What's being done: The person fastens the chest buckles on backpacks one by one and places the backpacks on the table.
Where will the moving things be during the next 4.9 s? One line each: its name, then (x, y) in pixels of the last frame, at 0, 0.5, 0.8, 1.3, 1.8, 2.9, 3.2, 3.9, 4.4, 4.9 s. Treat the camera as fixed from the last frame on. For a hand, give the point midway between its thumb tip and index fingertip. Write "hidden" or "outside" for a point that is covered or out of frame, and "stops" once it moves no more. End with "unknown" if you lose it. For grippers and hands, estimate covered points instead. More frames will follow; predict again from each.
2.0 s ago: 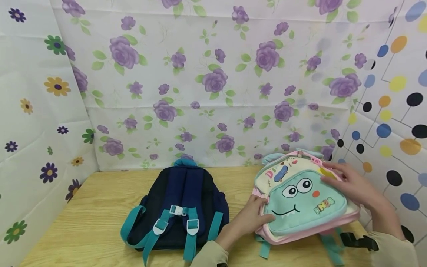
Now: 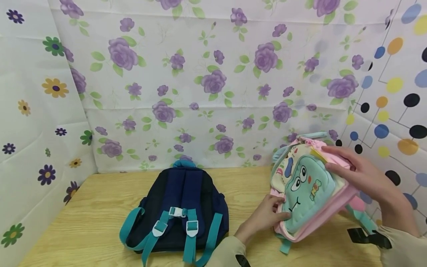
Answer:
pink and mint cartoon backpack: (313, 188) (315, 187) (313, 186) (313, 186) (304, 186) (294, 185) (290, 185) (284, 187) (281, 187) (274, 189)
left hand: (283, 206) (288, 205) (289, 204) (292, 204) (277, 196) (266, 173) (260, 170) (249, 167) (245, 165) (239, 165)
right hand: (320, 156) (317, 154) (313, 153) (308, 152) (293, 149) (279, 147) (275, 148) (267, 151) (264, 154) (257, 156)

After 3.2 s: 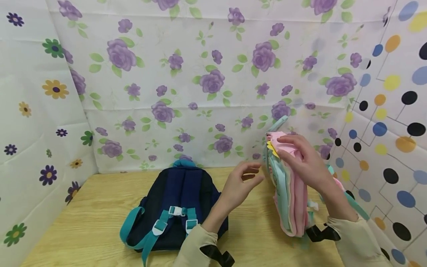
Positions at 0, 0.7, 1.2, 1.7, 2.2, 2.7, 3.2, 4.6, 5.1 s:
pink and mint cartoon backpack: (288, 184) (282, 185) (279, 186) (272, 188) (268, 191) (266, 194) (264, 195) (272, 199) (274, 200)
left hand: (258, 169) (247, 166) (243, 164) (237, 164) (229, 164) (226, 170) (220, 177) (232, 199) (233, 200)
right hand: (273, 147) (265, 150) (261, 153) (254, 155) (241, 165) (233, 177) (229, 189) (272, 187) (286, 186)

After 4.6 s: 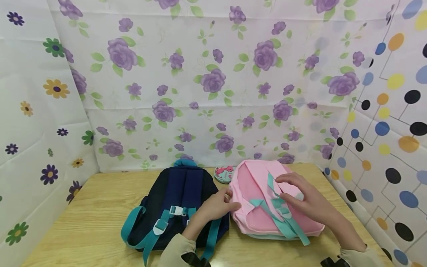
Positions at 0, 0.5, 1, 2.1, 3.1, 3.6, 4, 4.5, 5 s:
left hand: (234, 199) (234, 200) (253, 196) (277, 193) (280, 199) (280, 199) (279, 200) (278, 198) (275, 193)
right hand: (274, 187) (287, 186) (291, 188) (295, 193) (293, 202) (290, 203) (288, 204) (289, 201) (290, 196)

